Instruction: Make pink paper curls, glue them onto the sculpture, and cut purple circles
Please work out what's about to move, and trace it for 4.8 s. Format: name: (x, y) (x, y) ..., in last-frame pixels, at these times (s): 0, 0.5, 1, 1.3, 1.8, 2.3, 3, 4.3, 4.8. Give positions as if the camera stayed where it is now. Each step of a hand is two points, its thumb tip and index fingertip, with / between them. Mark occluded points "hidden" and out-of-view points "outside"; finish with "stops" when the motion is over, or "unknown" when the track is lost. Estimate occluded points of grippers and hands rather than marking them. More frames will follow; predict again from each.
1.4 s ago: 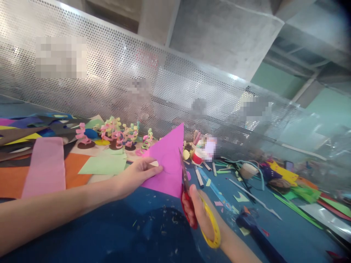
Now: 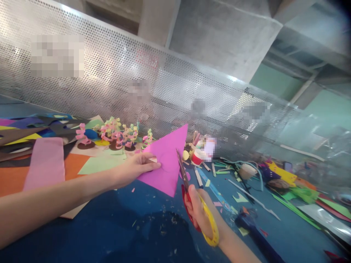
red and yellow scissors: (190, 191) (191, 186) (196, 184) (185, 202) (183, 198) (185, 198) (187, 195) hidden (177, 209)
purple paper sheet with holes: (167, 161) (175, 155) (179, 156) (165, 160) (163, 156) (166, 156) (168, 150) (165, 151) (164, 156)
left hand: (162, 165)/(159, 165) (147, 141)/(162, 155) (173, 194)/(169, 153) (164, 175)/(167, 164) (161, 165)/(162, 159) (162, 164)/(163, 157) (162, 159)/(165, 154) (156, 167)/(157, 177) (157, 176)/(159, 184)
right hand: (185, 185)/(194, 208) (198, 176)/(192, 206) (206, 180)/(189, 208) (193, 196)/(181, 223) (189, 195)/(180, 220) (192, 195)/(181, 218) (189, 193)/(188, 216) unknown

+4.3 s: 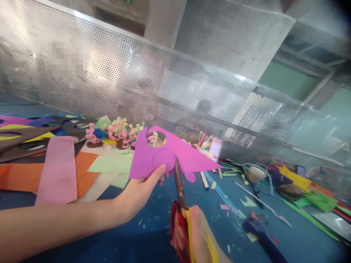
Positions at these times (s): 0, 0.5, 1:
left hand: (163, 166)/(164, 177) (163, 176)/(165, 184) (164, 174)/(165, 183)

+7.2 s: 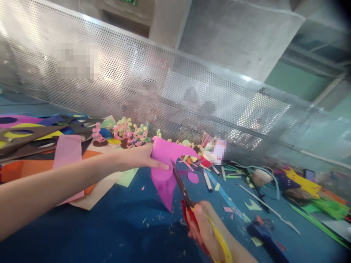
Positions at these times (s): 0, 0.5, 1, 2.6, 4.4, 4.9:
purple paper sheet with holes: (168, 161) (173, 160) (174, 159) (185, 162) (190, 169) (191, 169)
left hand: (170, 170)/(177, 165) (174, 167)/(174, 168) (175, 169)/(171, 172) (174, 168)/(168, 174) (175, 167)/(170, 174) (176, 168)/(173, 173)
right hand: (193, 205)/(190, 223) (198, 204)/(192, 229) (198, 205)/(191, 226) (195, 203)/(190, 232) (201, 205)/(192, 233) (198, 205)/(189, 223)

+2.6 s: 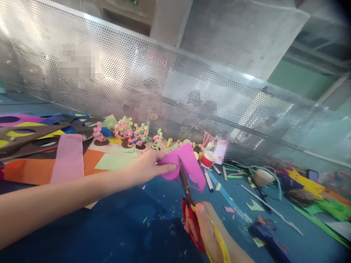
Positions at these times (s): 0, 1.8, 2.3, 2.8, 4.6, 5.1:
purple paper sheet with holes: (186, 161) (192, 168) (192, 169) (191, 170) (189, 177) (188, 180)
right hand: (196, 203)/(191, 231) (202, 205)/(193, 233) (200, 205)/(190, 222) (200, 207)/(191, 213) (187, 215)/(184, 208) unknown

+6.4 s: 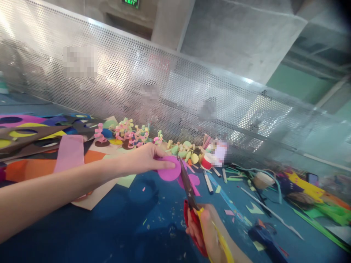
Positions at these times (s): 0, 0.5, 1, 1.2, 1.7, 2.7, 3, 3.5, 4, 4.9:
red and yellow scissors: (193, 206) (192, 204) (192, 202) (198, 197) (197, 200) (219, 200) (218, 203) stops
purple paper sheet with holes: (190, 183) (178, 156) (173, 192) (173, 192) (173, 192) (173, 192) (173, 192) (171, 188) (170, 187) (165, 211)
large purple paper circle: hidden (164, 169) (165, 170) (171, 164) (167, 175) (168, 174) (170, 178) (190, 172) (192, 175) (192, 175)
left hand: (175, 167)/(178, 169) (170, 169)/(173, 171) (171, 168)/(171, 172) (171, 160)/(172, 166) (167, 177)/(167, 177) (164, 173)/(166, 169) (164, 178)/(166, 173) (168, 186)/(171, 184) (170, 201)/(173, 177) (171, 200)/(166, 196)

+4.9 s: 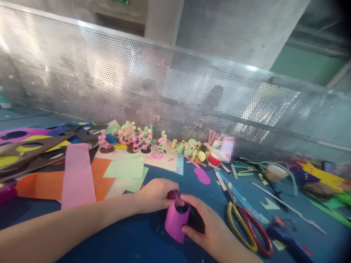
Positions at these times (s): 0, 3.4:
purple paper sheet with holes: (177, 218) (22, 140)
right hand: (184, 229)/(181, 199) (186, 221)/(178, 212)

